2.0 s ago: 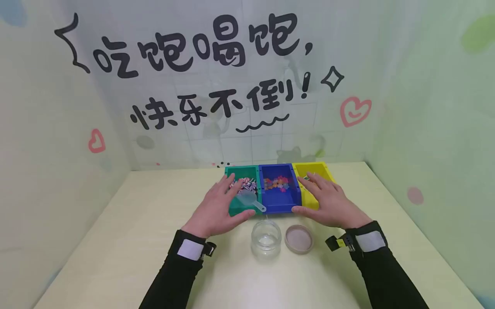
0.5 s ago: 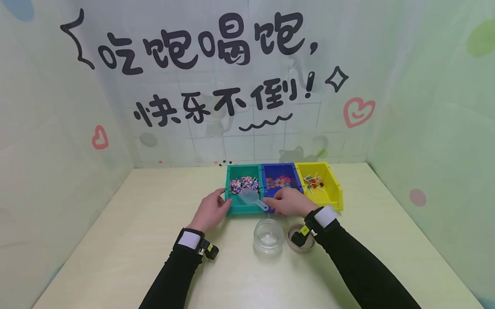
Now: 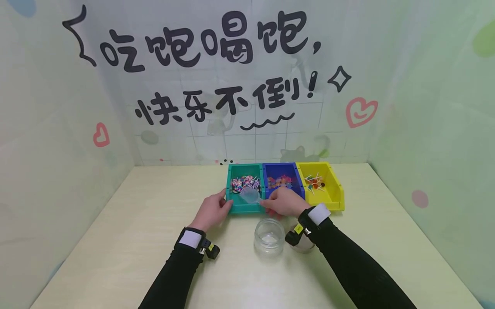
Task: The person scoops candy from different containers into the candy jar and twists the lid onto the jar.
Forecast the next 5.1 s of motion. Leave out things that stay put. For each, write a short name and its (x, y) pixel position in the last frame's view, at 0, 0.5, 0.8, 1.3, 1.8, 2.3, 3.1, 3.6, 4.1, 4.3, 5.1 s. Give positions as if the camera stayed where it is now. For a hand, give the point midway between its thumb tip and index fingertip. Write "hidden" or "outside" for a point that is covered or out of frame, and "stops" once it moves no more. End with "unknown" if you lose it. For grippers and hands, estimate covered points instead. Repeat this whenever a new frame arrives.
translucent plastic scoop: (251, 197) (255, 194) (254, 193) (253, 188) (247, 191) stops
right hand: (261, 206) (258, 193) (255, 193) (257, 192) (255, 196) (252, 194) (252, 188) (256, 191) (252, 193) stops

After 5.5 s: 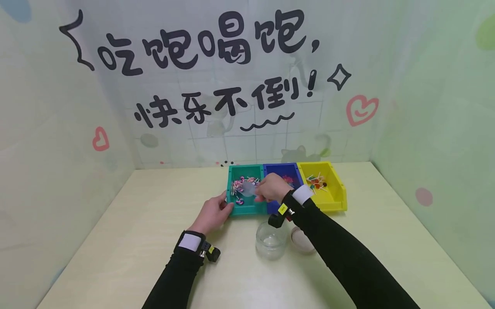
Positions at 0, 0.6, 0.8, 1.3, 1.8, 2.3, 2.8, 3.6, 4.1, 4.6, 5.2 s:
translucent plastic scoop: (248, 189) (244, 185) (244, 184) (249, 178) (252, 175) (257, 173) (264, 169) (278, 170) (295, 170) (308, 174) (309, 194)
scoopful of swirl lollipops: hidden hidden (238, 180) (239, 171) (241, 166) (245, 162) (249, 159) (260, 162) (274, 163) (284, 172) (285, 200)
left hand: (229, 194) (230, 194) (230, 194) (230, 194) (230, 195) (226, 191) (219, 182) (229, 187) (249, 206) (264, 228) (265, 232)
right hand: (252, 194) (247, 189) (248, 187) (254, 187) (260, 187) (266, 185) (276, 182) (294, 178) (313, 175) (326, 175) (327, 186)

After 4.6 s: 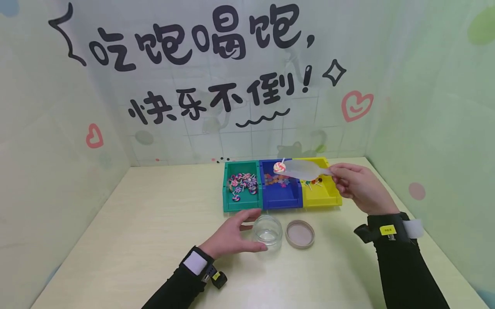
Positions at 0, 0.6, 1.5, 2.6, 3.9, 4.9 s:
translucent plastic scoop: (303, 170) (304, 189) (293, 208) (287, 195) (310, 150) (302, 153)
scoopful of swirl lollipops: (279, 168) (281, 196) (265, 236) stops
left hand: (260, 224) (261, 228) (261, 229) (261, 228) (246, 195) (223, 184)
right hand: (321, 171) (322, 182) (307, 193) (307, 188) (314, 174) (310, 172)

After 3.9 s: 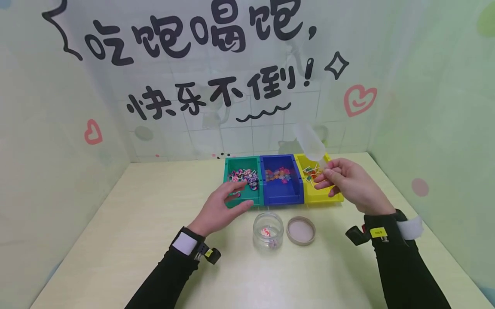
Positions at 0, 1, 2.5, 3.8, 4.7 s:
translucent plastic scoop: (312, 146) (304, 148) (286, 177) (275, 176) (279, 173)
left hand: (246, 191) (223, 180) stops
right hand: (315, 170) (311, 168) (287, 186) (279, 185) (284, 186)

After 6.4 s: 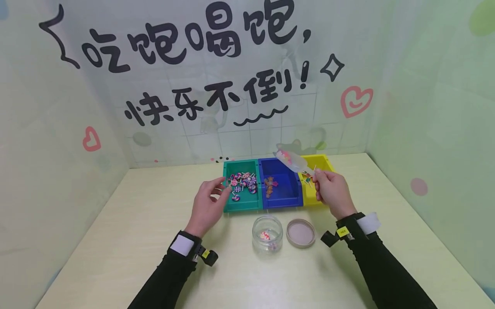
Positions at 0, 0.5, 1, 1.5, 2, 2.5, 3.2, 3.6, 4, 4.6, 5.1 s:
translucent plastic scoop: (295, 162) (296, 161) (301, 160) (301, 164) (299, 178) (297, 195) (298, 207) (296, 207) (295, 207) (292, 190) (304, 158)
scoopful of pink and orange gummy candies: (287, 157) (288, 157) (289, 156) (289, 162) (285, 178) (286, 199) (275, 224) (266, 232) stops
left hand: (226, 182) (239, 197) (257, 218) (261, 226) (261, 227) (261, 227) (261, 227) (261, 228) (261, 228) (256, 214) (242, 187)
right hand: (309, 174) (314, 171) (322, 168) (326, 169) (324, 177) (323, 187) (322, 196) (321, 196) (321, 196) (318, 192) (323, 175)

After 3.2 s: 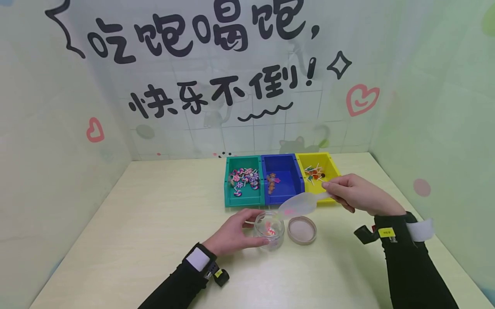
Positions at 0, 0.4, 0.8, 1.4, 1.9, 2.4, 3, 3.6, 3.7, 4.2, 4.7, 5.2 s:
translucent plastic scoop: (301, 204) (299, 204) (298, 204) (295, 187) (308, 155) (320, 143) (324, 151) (326, 177) (325, 178) (322, 178) (317, 176) (314, 180)
scoopful of pink and orange gummy candies: (277, 221) (268, 228) stops
left hand: (263, 224) (263, 224) (263, 224) (258, 210) (245, 182) (227, 169) (225, 177) stops
right hand: (325, 194) (325, 194) (324, 194) (321, 190) (327, 173) (331, 160) (331, 162) (329, 179) (328, 181) (324, 184) (319, 184) (317, 187)

